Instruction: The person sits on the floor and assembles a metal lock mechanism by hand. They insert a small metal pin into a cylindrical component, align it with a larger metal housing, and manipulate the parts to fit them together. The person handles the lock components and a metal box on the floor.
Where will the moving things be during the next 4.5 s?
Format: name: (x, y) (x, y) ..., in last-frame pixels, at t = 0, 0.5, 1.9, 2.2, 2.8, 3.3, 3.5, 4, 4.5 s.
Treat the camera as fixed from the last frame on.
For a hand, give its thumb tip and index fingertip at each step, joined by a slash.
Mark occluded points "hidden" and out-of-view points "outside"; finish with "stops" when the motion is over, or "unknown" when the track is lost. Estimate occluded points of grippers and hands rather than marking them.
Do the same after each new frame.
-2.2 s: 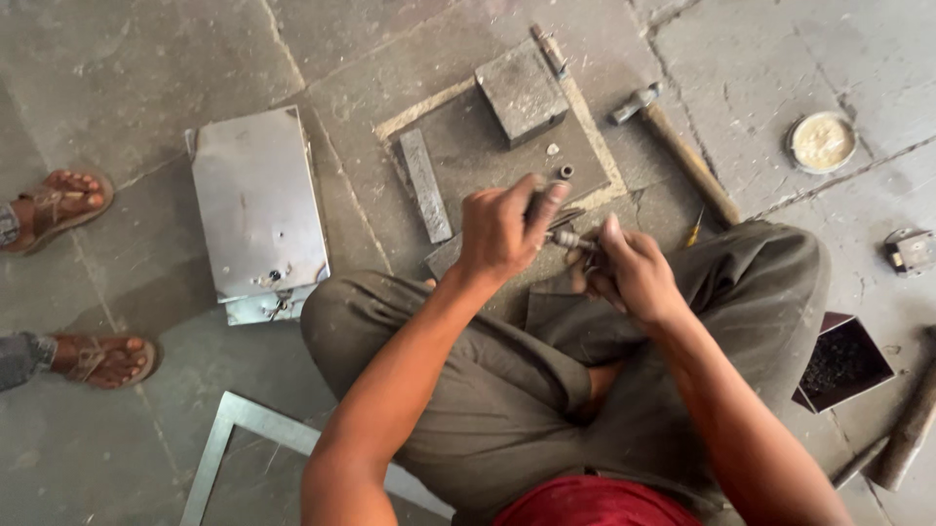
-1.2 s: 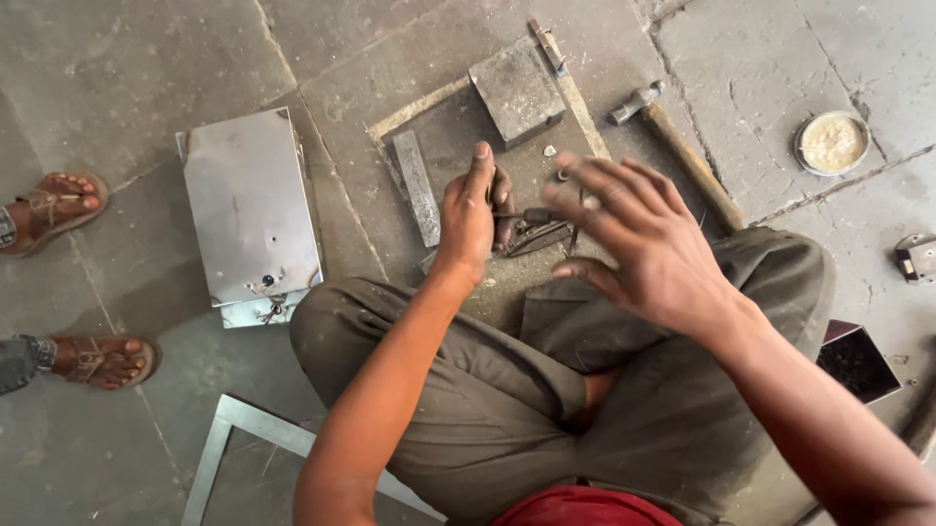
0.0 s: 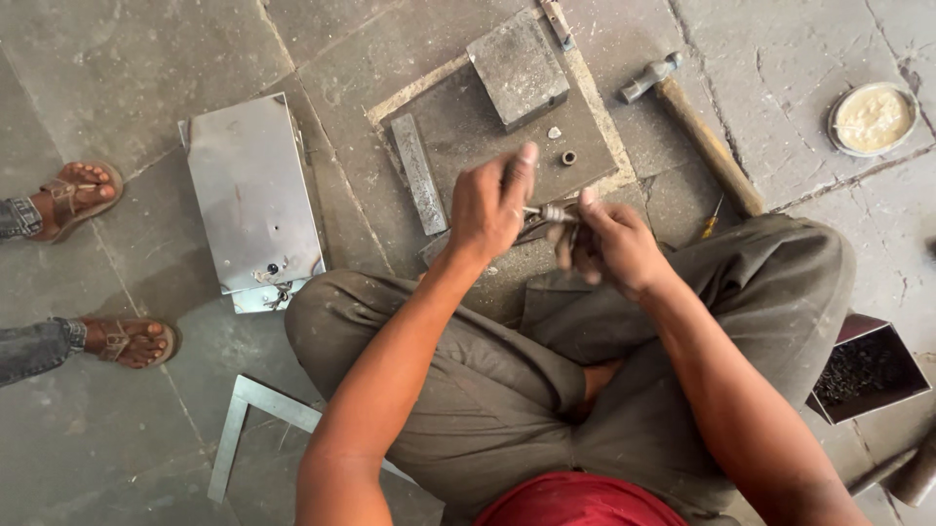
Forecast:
T-handle tap wrench: (560, 215) (558, 218) (574, 210) (564, 213) (556, 203) (557, 200) (586, 234) (586, 243) (592, 248)
small flat metal lock piece: (522, 205) (526, 209) (528, 202) (518, 199) (510, 191) (508, 188) (562, 220) (554, 224) (553, 235)
left hand: (513, 153)/(519, 199) (527, 160)/(524, 192) (528, 151)/(538, 193) (508, 133)/(528, 188) (497, 126)/(523, 179) (492, 128)/(521, 175) (561, 194)/(562, 198) (552, 184)/(554, 208) (550, 194)/(559, 204)
right hand: (584, 201)/(559, 226) (576, 210)/(562, 191) (601, 217)/(583, 203) (618, 223)/(611, 174) (596, 236)/(607, 172) (612, 215)/(608, 171) (604, 199)/(573, 192) (612, 200)/(565, 214) (630, 203)/(589, 214)

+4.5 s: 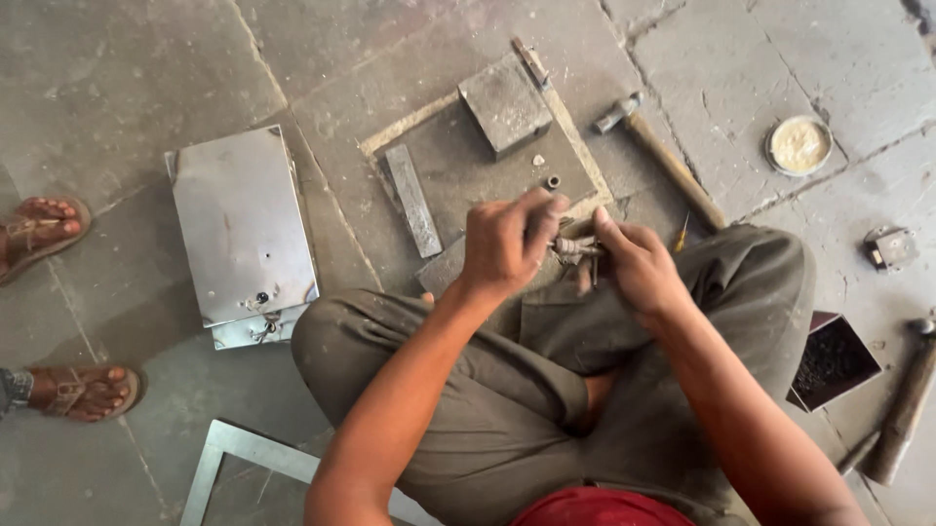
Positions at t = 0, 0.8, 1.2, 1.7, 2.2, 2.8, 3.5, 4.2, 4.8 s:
T-handle tap wrench: (576, 245) (573, 237) (566, 245) (561, 245) (567, 241) (587, 230) (567, 234) (563, 236) (557, 244)
small flat metal lock piece: (546, 231) (538, 220) (530, 226) (526, 229) (526, 224) (557, 207) (532, 228) (517, 222) (542, 222)
left hand: (543, 190)/(547, 204) (541, 180)/(542, 216) (534, 164)/(541, 217) (538, 172)/(534, 223) (534, 168)/(535, 221) (559, 198)/(552, 185) (552, 186)/(543, 211) (537, 189)/(524, 211) (561, 210)/(538, 212)
right hand: (609, 201)/(570, 216) (584, 238)/(581, 206) (605, 252)/(581, 224) (578, 253)/(552, 223) (582, 253)/(559, 222) (580, 232)/(569, 232) (568, 250)/(555, 217) (588, 233)/(565, 206) (541, 260)/(544, 233)

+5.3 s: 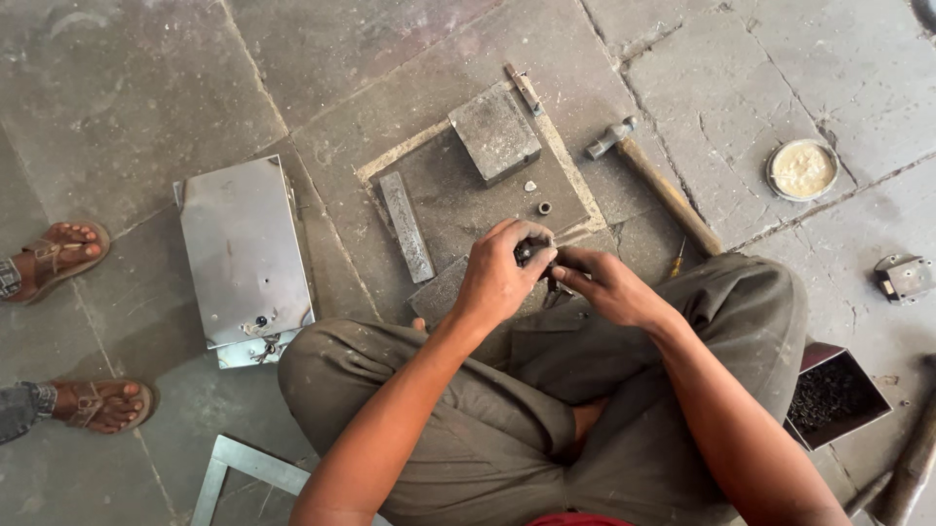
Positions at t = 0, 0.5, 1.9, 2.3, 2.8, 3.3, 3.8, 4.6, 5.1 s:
T-handle tap wrench: (562, 275) (568, 274) (569, 277) (569, 274) (570, 277) (568, 276) (570, 278) (582, 275) (606, 256)
small flat metal lock piece: (532, 251) (539, 249) (549, 248) (558, 240) (556, 247) (566, 246) (559, 247) (536, 255) (536, 255)
left hand: (551, 253)/(545, 236) (553, 250)/(546, 235) (560, 254)/(554, 237) (559, 250)/(552, 234) (558, 251)/(552, 235) (562, 258)/(557, 238) (561, 258)/(554, 238) (512, 203)/(504, 199) (500, 80)/(487, 77)
right hand: (553, 276)/(548, 261) (551, 270)/(560, 251) (556, 277)/(566, 258) (558, 281)/(576, 256) (556, 273)/(559, 252) (553, 266)/(567, 247) (555, 263)/(559, 245) (572, 289)/(584, 259) (583, 263)/(584, 225)

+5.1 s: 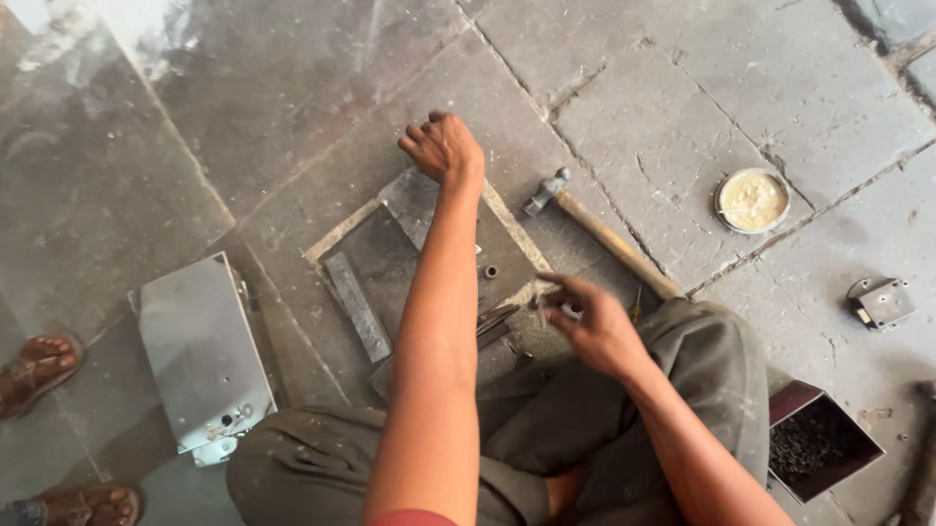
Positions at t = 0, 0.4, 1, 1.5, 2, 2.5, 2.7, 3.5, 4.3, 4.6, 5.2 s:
T-handle tap wrench: (567, 307) (616, 278) (484, 368) (499, 343) (475, 367) (482, 382) (522, 381) (500, 360) (476, 354) (502, 357) (498, 371)
small flat metal lock piece: (456, 143) (489, 220) (364, 414) (315, 433) (312, 472) (387, 459) (396, 477) (398, 447) (390, 414) (377, 439) (359, 466)
left hand: (451, 127)/(439, 126) (496, 188)/(511, 199) (418, 313)/(488, 310) (432, 337)/(455, 310) (420, 332)/(439, 340) (446, 313)/(466, 348) (479, 357)/(486, 347) (439, 314)/(456, 334) (443, 291)/(464, 314) (480, 337)/(479, 341) (450, 331)/(470, 343)
right hand: (544, 317)/(542, 276) (612, 286)/(615, 260) (479, 383)/(467, 354) (489, 344)/(490, 332) (447, 350)/(456, 343) (484, 402)/(480, 369) (493, 354)/(498, 341) (482, 380)/(493, 337) (502, 401)/(493, 337) (485, 374)/(486, 353) (494, 376)/(497, 370)

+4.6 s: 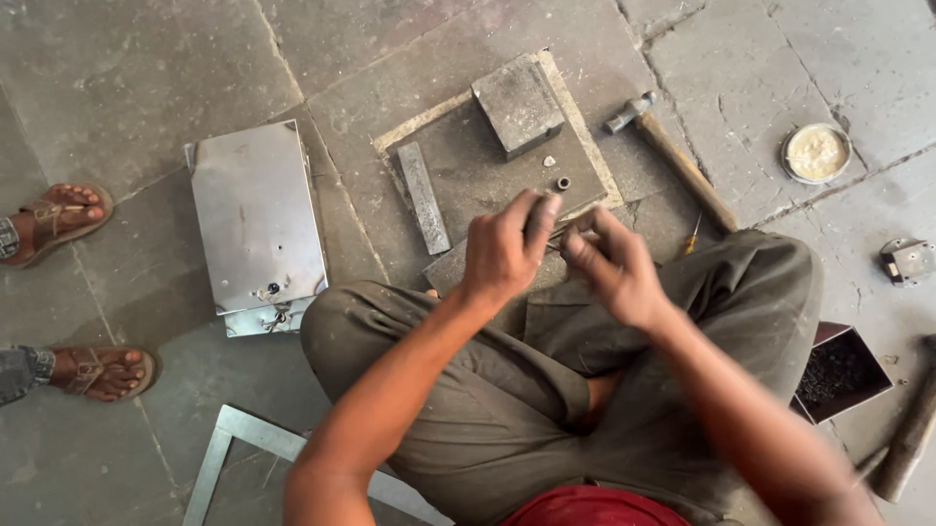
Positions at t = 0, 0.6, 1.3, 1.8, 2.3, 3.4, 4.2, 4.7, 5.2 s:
T-handle tap wrench: (576, 244) (571, 255) (578, 255) (575, 238) (574, 227) (569, 218) (582, 230) (580, 229) (574, 230)
left hand: (565, 216)/(551, 230) (541, 203)/(545, 229) (549, 208)/(547, 223) (526, 185)/(538, 216) (524, 180)/(539, 216) (513, 172)/(534, 202) (531, 183)/(544, 217) (531, 188)/(542, 215) (528, 190)/(544, 225)
right hand: (559, 257)/(557, 242) (569, 258)/(569, 256) (595, 234)/(578, 215) (607, 247)/(606, 219) (613, 258)/(627, 224) (608, 252)/(610, 201) (621, 224)/(605, 222) (625, 222)/(602, 209) (618, 269)/(621, 216)

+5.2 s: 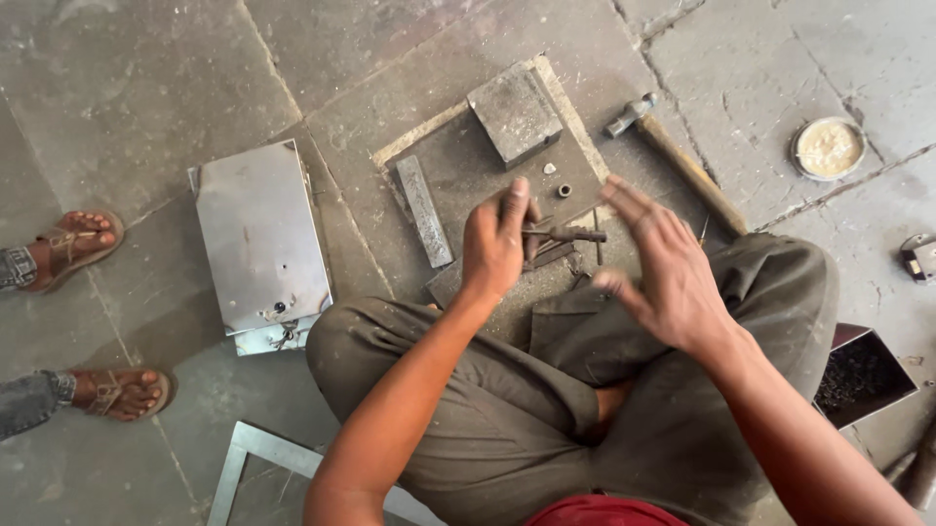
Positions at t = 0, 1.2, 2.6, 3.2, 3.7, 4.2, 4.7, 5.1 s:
T-handle tap wrench: (572, 234) (578, 258) (584, 252) (568, 235) (574, 237) (586, 255) (571, 272) (591, 245)
small flat metal lock piece: (526, 231) (533, 235) (548, 228) (522, 232) (526, 232) (536, 236) (547, 239) (565, 231)
left hand: (525, 195)/(544, 228) (543, 220)/(544, 240) (553, 214)/(552, 229) (525, 202)/(541, 226) (527, 196)/(541, 226) (550, 213)/(552, 232) (572, 223)/(554, 230) (563, 239)/(555, 216)
right hand: (617, 273)/(619, 218) (611, 236)/(581, 268) (605, 229)/(588, 255) (616, 244)/(608, 244) (620, 242)/(609, 258) (607, 254)/(606, 265) (574, 295)/(562, 253) (565, 252)/(576, 237)

